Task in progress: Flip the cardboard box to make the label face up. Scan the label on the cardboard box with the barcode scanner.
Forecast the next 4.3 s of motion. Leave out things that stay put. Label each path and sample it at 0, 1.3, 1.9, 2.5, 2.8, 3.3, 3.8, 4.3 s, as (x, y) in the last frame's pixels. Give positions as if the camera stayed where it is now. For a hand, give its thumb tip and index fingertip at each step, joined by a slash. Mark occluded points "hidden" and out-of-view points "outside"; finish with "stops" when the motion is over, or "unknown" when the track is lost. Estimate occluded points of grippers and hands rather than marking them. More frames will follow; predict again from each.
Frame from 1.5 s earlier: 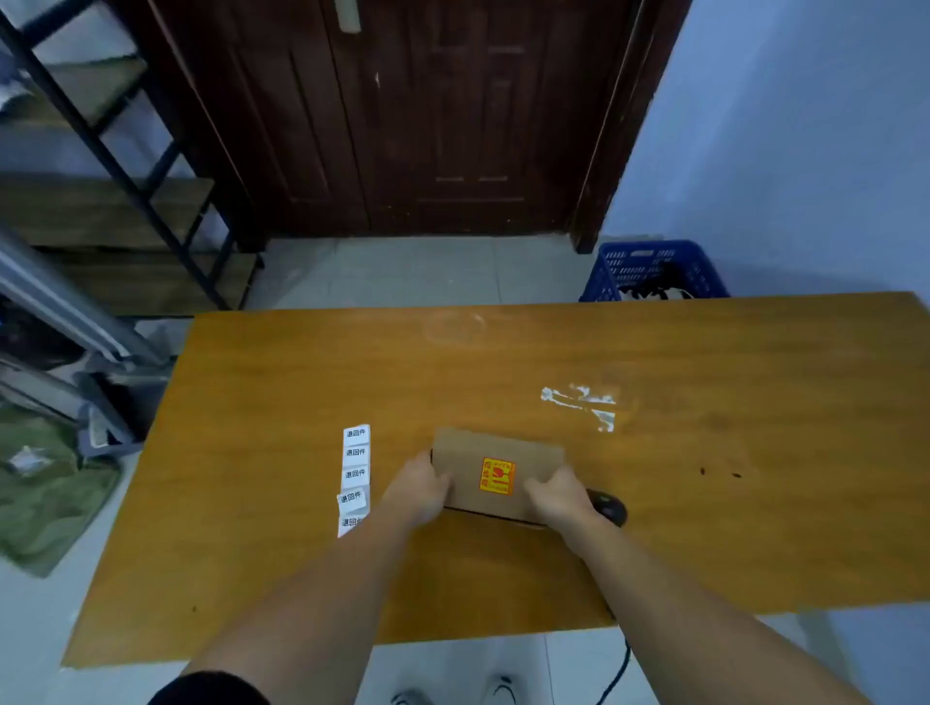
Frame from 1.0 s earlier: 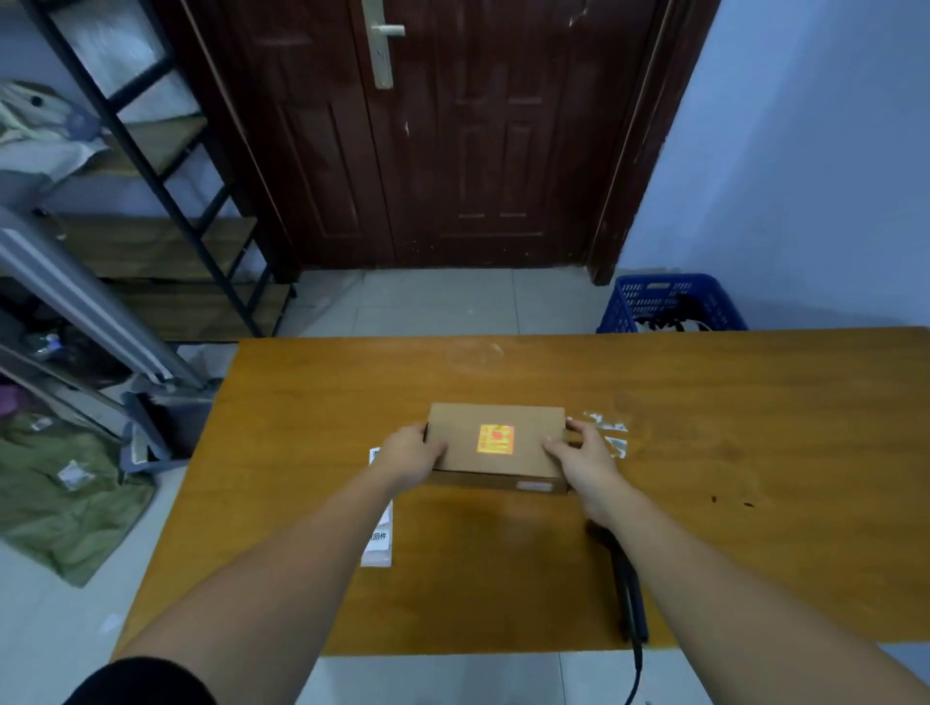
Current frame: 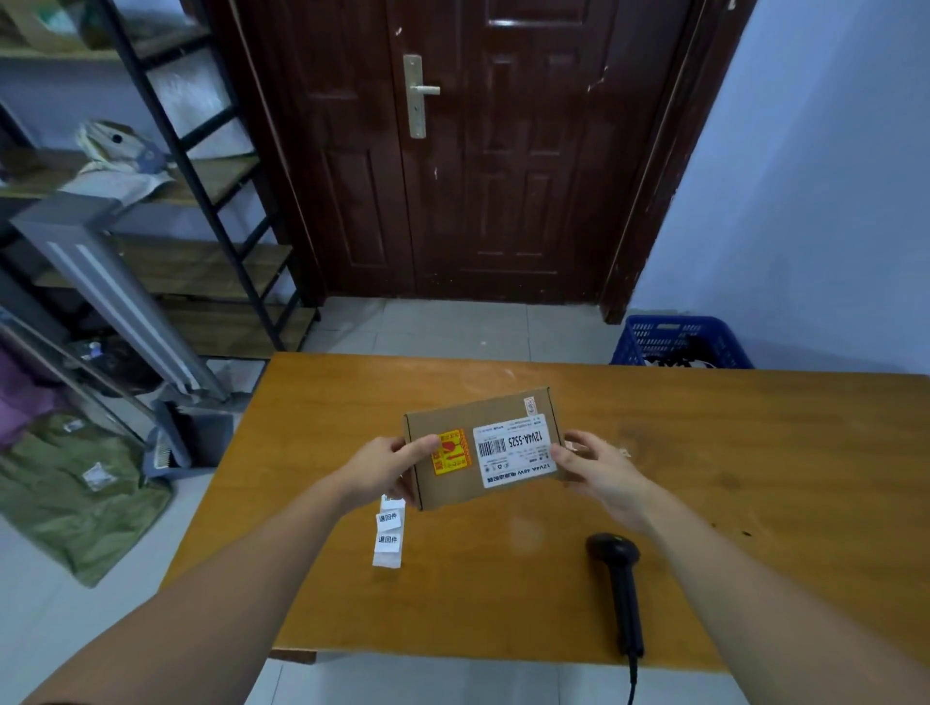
small cardboard box: (484, 448) (490, 430) (496, 548) stops
black barcode scanner: (622, 584) (622, 584) (622, 584) (622, 584) (622, 584) (625, 555) (535, 572) (528, 579)
left hand: (439, 439)/(430, 457) (436, 414)/(421, 434) (446, 536)/(429, 547) (438, 546)/(421, 542) (423, 544)/(415, 516) (428, 554)/(420, 526) (442, 557)/(437, 530) (438, 553)/(432, 527)
right hand: (546, 453)/(556, 441) (530, 446)/(534, 442) (533, 554)/(553, 544) (544, 533)/(556, 517) (609, 545)/(660, 517) (607, 575)/(620, 571) (524, 575)/(534, 589) (517, 582)/(529, 601)

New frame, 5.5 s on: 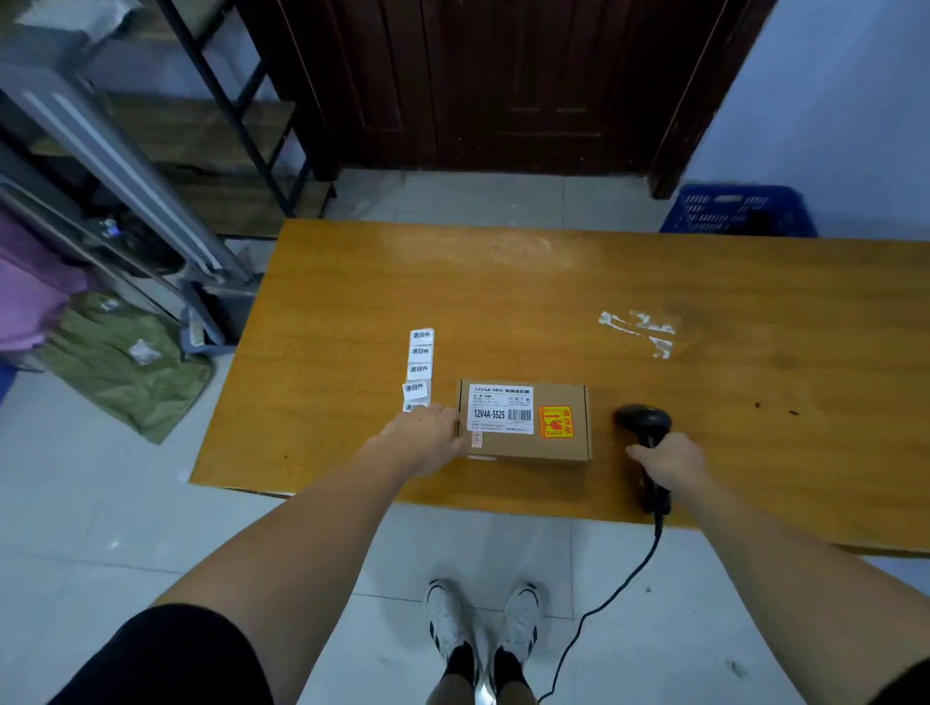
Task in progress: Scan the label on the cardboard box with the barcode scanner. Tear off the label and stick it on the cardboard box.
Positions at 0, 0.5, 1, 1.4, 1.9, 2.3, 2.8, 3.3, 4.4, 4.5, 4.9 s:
small white label sticker: (411, 407) (411, 407) (411, 407) (411, 407) (411, 407) (410, 406) (449, 378) (524, 372) (551, 395) stops
left hand: (465, 437)/(455, 416) (459, 396)/(447, 371) (419, 373)/(407, 340) (388, 383)/(379, 355) (410, 422)/(414, 385) (406, 424)/(412, 380) (421, 386)/(420, 358) (517, 367)/(508, 378) (545, 386)/(532, 391) (546, 387)/(532, 387) (549, 379)/(535, 385)
right hand: (628, 447)/(650, 465) (628, 378)/(666, 348) (475, 358)/(477, 323) (427, 379)/(438, 364) (421, 408)/(420, 396) (413, 414)/(416, 391) (457, 370)/(457, 372) (534, 374)/(539, 373) (560, 386)/(564, 389) (560, 387)/(568, 387) (553, 381)/(569, 387)

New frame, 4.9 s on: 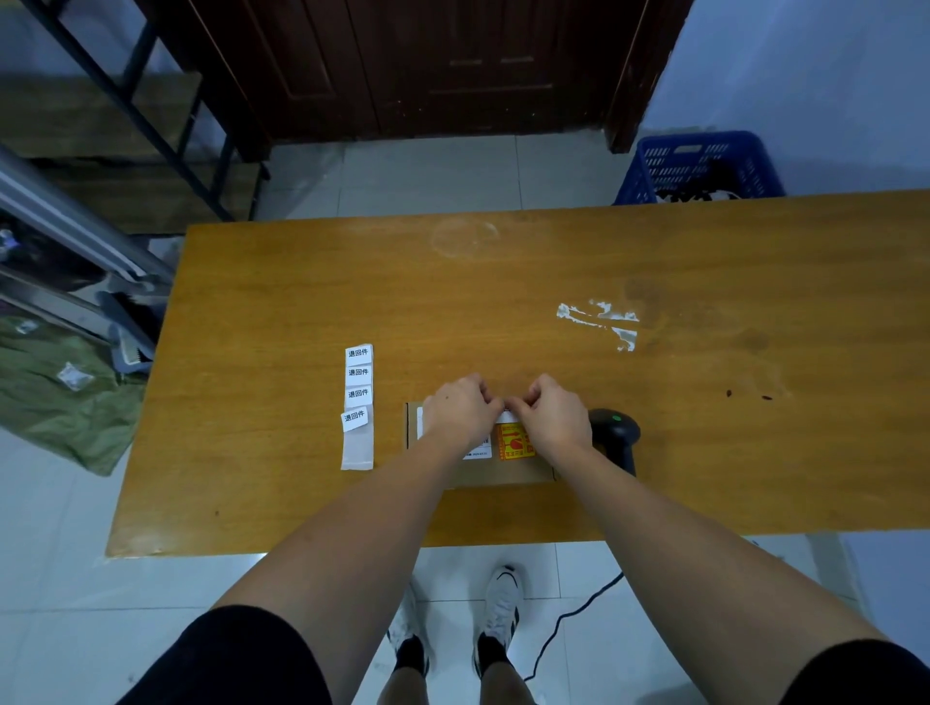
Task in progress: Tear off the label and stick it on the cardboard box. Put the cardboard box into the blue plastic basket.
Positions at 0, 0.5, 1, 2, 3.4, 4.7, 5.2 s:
small cardboard box: (481, 445) (481, 445) (481, 445) (368, 304) hidden hidden hidden
small white label sticker: (506, 416) (507, 411) (507, 413) (403, 249) hidden hidden hidden
left hand: (504, 394)/(489, 404) (503, 415)/(489, 396) (474, 405)/(467, 389) (302, 295)/(265, 299) unknown
right hand: (509, 395)/(528, 400) (518, 417)/(525, 401) (526, 406)/(529, 407) (410, 289)/(458, 281) unknown

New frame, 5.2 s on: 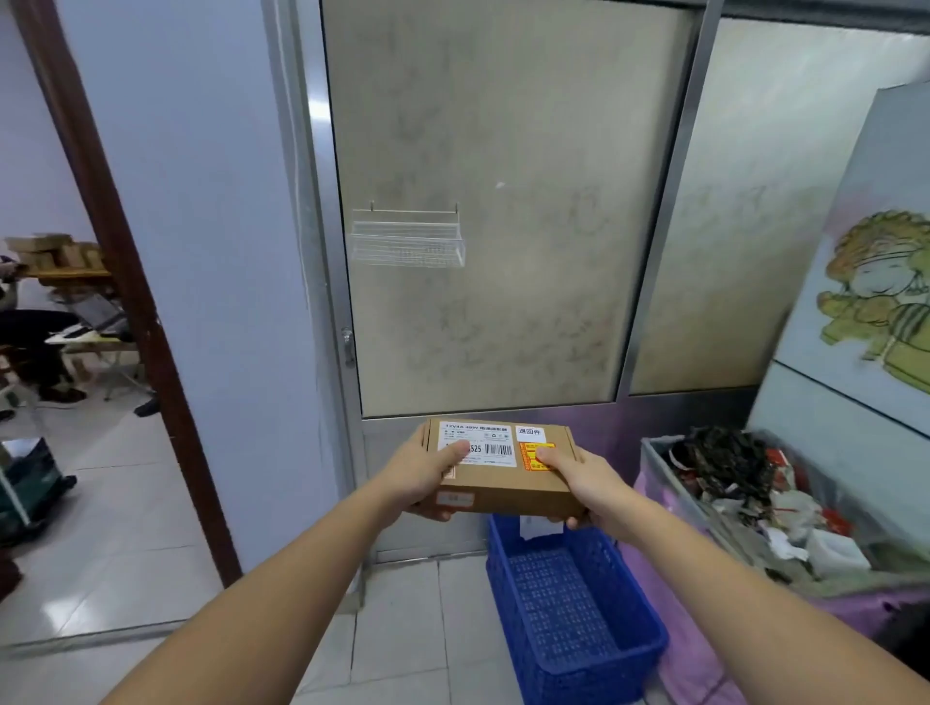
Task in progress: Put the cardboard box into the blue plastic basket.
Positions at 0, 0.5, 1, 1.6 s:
small cardboard box: (500, 464) (501, 386) (508, 360) (576, 401)
small white label sticker: (530, 433) (521, 366) (527, 349) (596, 397)
left hand: (470, 437)/(456, 437) (481, 365)/(472, 366) (495, 345)/(491, 341) (567, 386)/(564, 380)
right hand: (535, 448)/(542, 456) (524, 375)/(525, 381) (527, 359)/(533, 361) (590, 399)/(602, 409)

